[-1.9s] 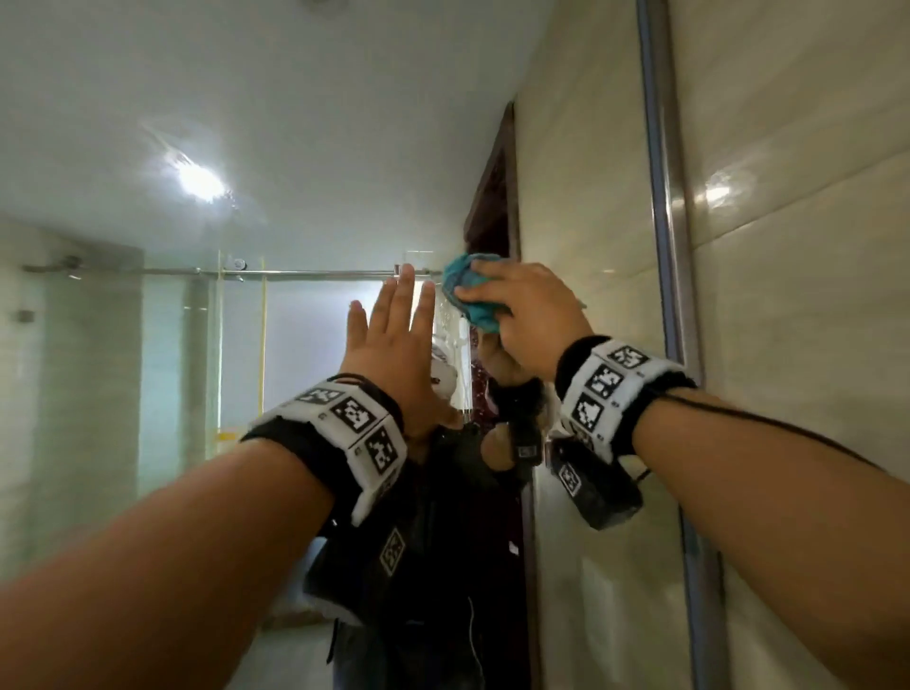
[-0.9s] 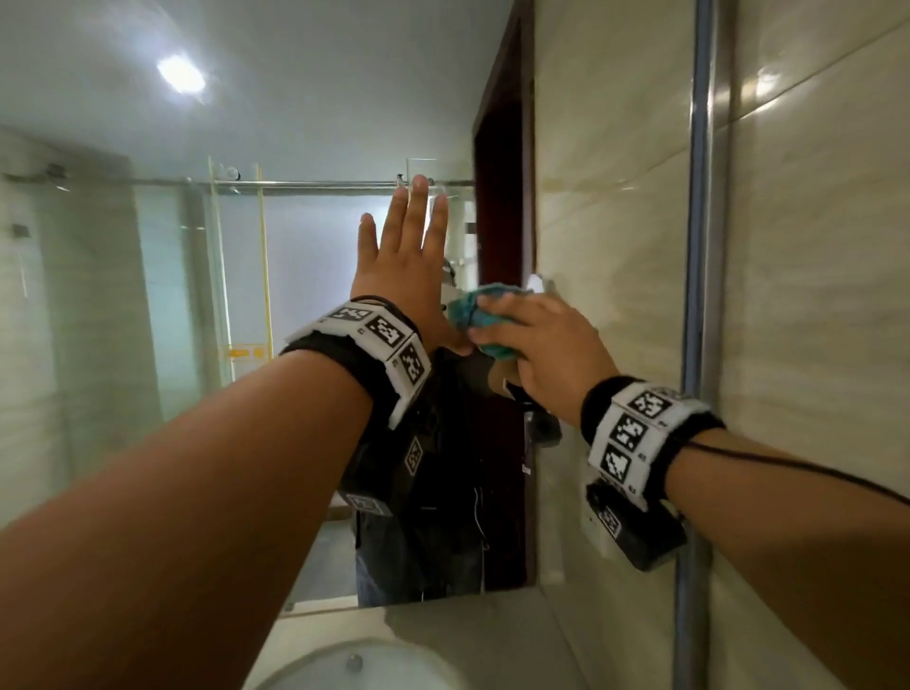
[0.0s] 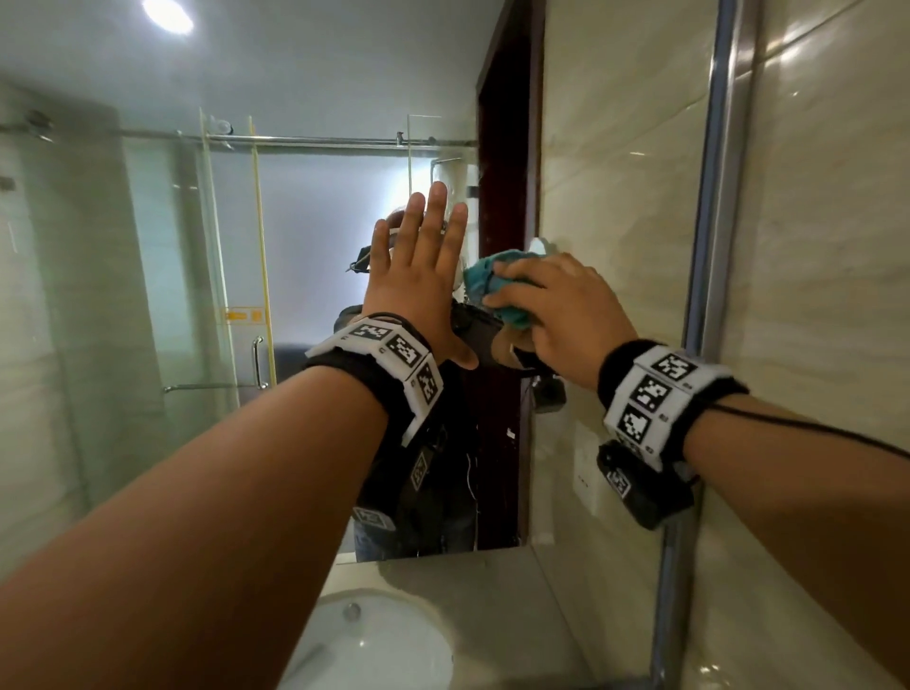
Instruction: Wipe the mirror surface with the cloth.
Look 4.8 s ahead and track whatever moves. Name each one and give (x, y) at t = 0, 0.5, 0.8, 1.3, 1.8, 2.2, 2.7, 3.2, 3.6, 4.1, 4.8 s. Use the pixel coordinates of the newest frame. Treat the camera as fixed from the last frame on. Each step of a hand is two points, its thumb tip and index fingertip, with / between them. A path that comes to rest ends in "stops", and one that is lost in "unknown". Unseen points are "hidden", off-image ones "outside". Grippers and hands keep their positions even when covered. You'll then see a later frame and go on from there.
blue-teal cleaning cloth: (500, 286) (497, 333) (565, 274) (528, 422) (587, 332) (523, 499) (532, 505) (596, 417) (503, 577) (482, 518) (476, 586)
left hand: (478, 353)/(456, 199) (483, 356)/(456, 200) (506, 402)/(498, 266) (497, 429)/(495, 283) (496, 503)/(502, 376) (496, 508)/(500, 378) (497, 509)/(499, 378) (450, 620)/(460, 493) (445, 613)/(457, 493) (425, 620)/(438, 507) (420, 661)/(430, 546)
right hand: (527, 332)/(491, 300) (523, 370)/(484, 351) (583, 298)/(551, 264) (552, 457)/(509, 448) (599, 365)/(568, 332) (559, 530)/(516, 525) (549, 556)/(507, 544) (602, 436)/(593, 402) (508, 624)/(483, 598) (497, 551)/(472, 508) (478, 622)/(457, 590)

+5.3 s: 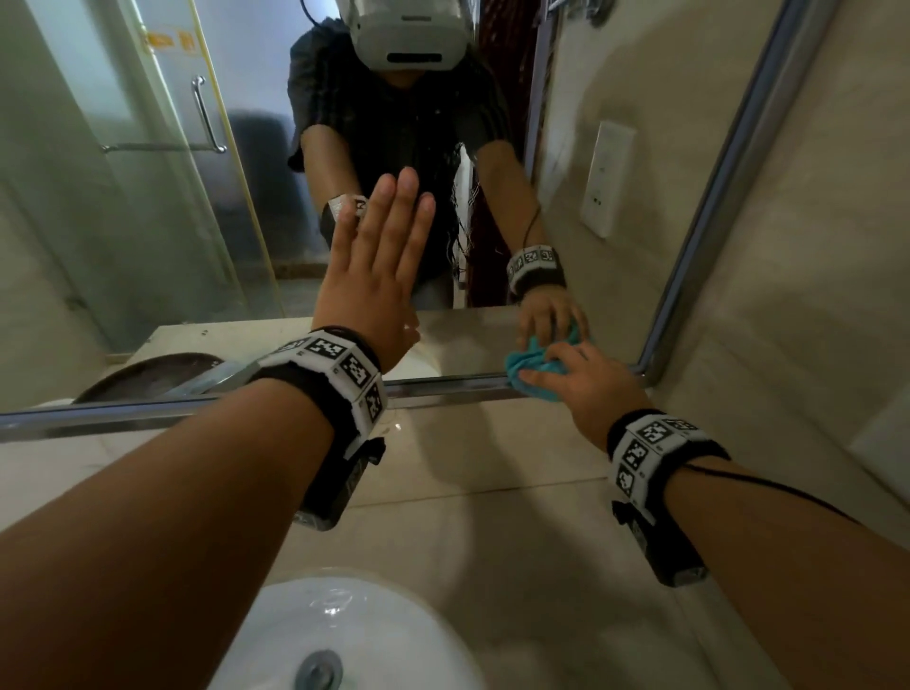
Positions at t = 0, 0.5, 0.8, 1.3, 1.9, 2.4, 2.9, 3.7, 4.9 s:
blue-teal cleaning cloth: (539, 370) (542, 435) (464, 599) outside outside hidden outside outside outside
left hand: (419, 321)/(421, 197) (478, 461)/(467, 314) (416, 569)/(409, 500) outside outside unknown
right hand: (563, 388)/(532, 375) (555, 423)/(529, 390) (514, 514)/(438, 505) outside outside unknown

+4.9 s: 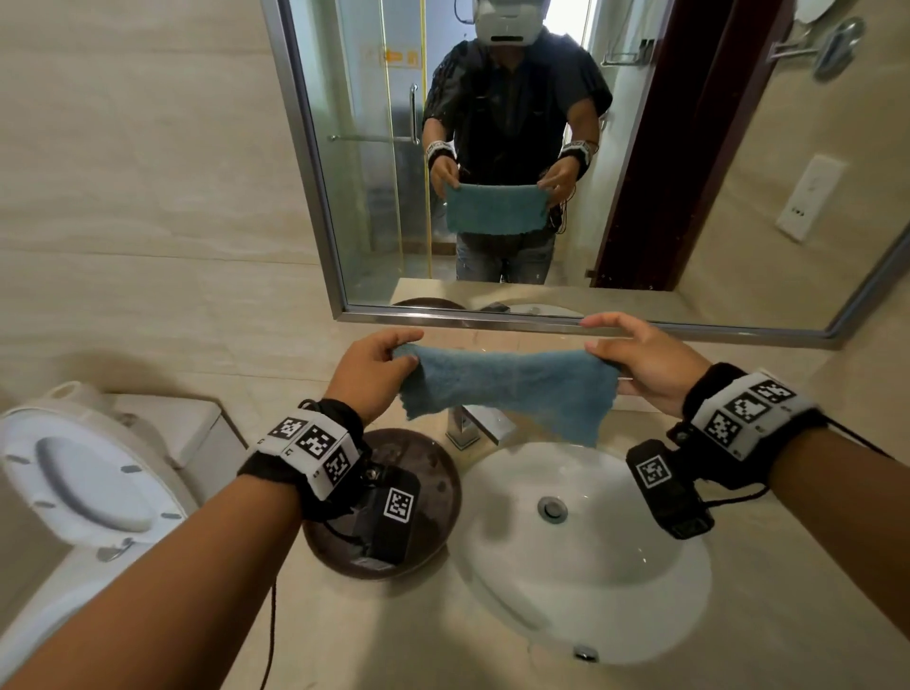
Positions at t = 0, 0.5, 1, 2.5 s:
blue-teal cleaning cloth: (512, 387) (506, 393) (497, 418) (397, 520)
left hand: (411, 351)/(423, 331) (425, 358)/(420, 365) (489, 405)/(503, 382) (367, 537)/(377, 501)
right hand: (583, 345)/(575, 328) (558, 356)/(579, 371) (484, 398)/(489, 385) (412, 524)/(414, 497)

